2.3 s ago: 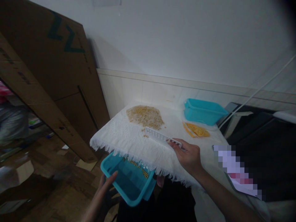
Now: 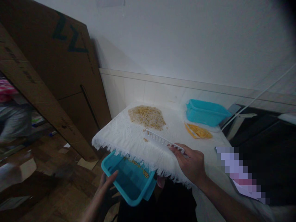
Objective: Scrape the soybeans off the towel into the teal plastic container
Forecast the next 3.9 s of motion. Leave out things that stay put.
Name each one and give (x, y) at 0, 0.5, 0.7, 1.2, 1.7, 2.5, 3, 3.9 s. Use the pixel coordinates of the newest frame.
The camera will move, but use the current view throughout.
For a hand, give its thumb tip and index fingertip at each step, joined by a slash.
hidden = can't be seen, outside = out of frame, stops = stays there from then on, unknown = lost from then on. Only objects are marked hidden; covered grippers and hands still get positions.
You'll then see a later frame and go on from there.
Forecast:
white slotted plastic scraper: (162, 142) (161, 146) (160, 146) (153, 156) (166, 137) (159, 137) (159, 140) (154, 156)
right hand: (172, 145)/(169, 146) (172, 148)/(169, 150) (172, 148)/(167, 151) (167, 153)/(162, 155) (175, 142)/(172, 142) (167, 140)/(165, 141) (169, 145)/(166, 146) (163, 157)/(157, 159)

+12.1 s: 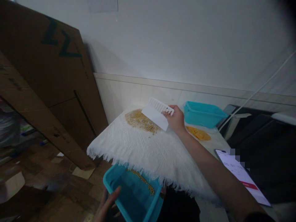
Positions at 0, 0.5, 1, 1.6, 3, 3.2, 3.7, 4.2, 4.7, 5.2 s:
white slotted plastic scraper: (157, 114) (155, 120) (156, 120) (153, 121) (153, 119) (158, 116) (152, 125) (149, 127) (151, 129) (147, 133)
teal plastic container: hidden (134, 194) (135, 194) (134, 195) (135, 195) (136, 196) (142, 198) (141, 197) (138, 194) (135, 192)
pile of soybeans and grains: (141, 120) (140, 120) (140, 120) (136, 119) (135, 118) (139, 119) (144, 119) stops
right hand: (161, 112)/(165, 109) (157, 113)/(159, 114) (159, 118)/(160, 117) (155, 117)/(158, 114) (156, 114)/(161, 111) (162, 116)/(167, 113) (160, 130)/(157, 128) (159, 131)/(154, 129) (159, 132)/(155, 130) (156, 136)/(153, 135)

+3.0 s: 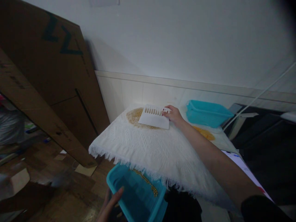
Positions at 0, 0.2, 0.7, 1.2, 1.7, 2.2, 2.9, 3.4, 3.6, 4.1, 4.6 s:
white slotted plastic scraper: (155, 118) (160, 115) (155, 124) (151, 126) (153, 128) (149, 132) (140, 132) (142, 127) (136, 133) (151, 124) (166, 121)
teal plastic container: (137, 194) (138, 194) (144, 197) (143, 196) (140, 193) (138, 192) (136, 190) (133, 190) (133, 189) (135, 191) (136, 192)
pile of soybeans and grains: (137, 117) (141, 118) (146, 118) (147, 118) (147, 119) (147, 119) (146, 120) (147, 116) (147, 116) (138, 116) (148, 121)
left hand: (122, 183)/(114, 183) (125, 184)/(116, 182) (131, 183)/(120, 179) (130, 183)/(120, 179) (127, 181)/(118, 178) (124, 180)/(118, 176) (122, 178)/(114, 176) (120, 179)/(113, 176) (120, 178)/(112, 177) (121, 179)/(112, 178) (123, 180)/(115, 178)
right hand: (159, 113)/(164, 110) (165, 115)/(170, 112) (162, 129)/(160, 127) (161, 130)/(157, 128) (162, 131)/(158, 130) (158, 135)/(155, 135) (151, 134)/(144, 134) (150, 129)/(147, 127) (141, 129)/(142, 129) (155, 120)/(158, 120) (172, 122)/(170, 121)

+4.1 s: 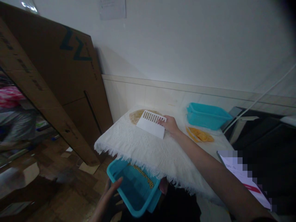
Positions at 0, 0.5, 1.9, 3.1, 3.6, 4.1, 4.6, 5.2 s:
white slotted plastic scraper: (152, 124) (166, 122) (175, 138) (168, 142) (163, 140) (160, 149) (159, 160) (171, 143)
pile of soybeans and grains: (139, 117) (148, 121) stops
right hand: (156, 121)/(159, 121) (171, 123)/(170, 122) (184, 143)/(181, 141) (178, 147)/(174, 146) (173, 141)/(170, 141) (170, 149)/(166, 149) (170, 158)/(163, 159) (182, 146)/(178, 145)

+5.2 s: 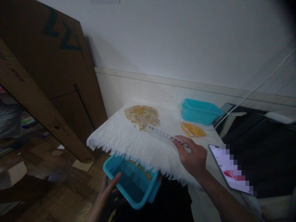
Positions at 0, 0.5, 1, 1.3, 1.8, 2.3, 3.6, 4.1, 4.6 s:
white slotted plastic scraper: (165, 138) (166, 135) (167, 138) (167, 139) (161, 136) (153, 132) (147, 152) (165, 131) (163, 134)
right hand: (175, 140)/(172, 140) (176, 137)/(172, 136) (177, 141)/(174, 140) (176, 142)/(173, 140) (169, 137)/(167, 137) (160, 130)/(160, 131) (157, 151)/(152, 153) (174, 133)/(172, 132) (172, 135)/(170, 134)

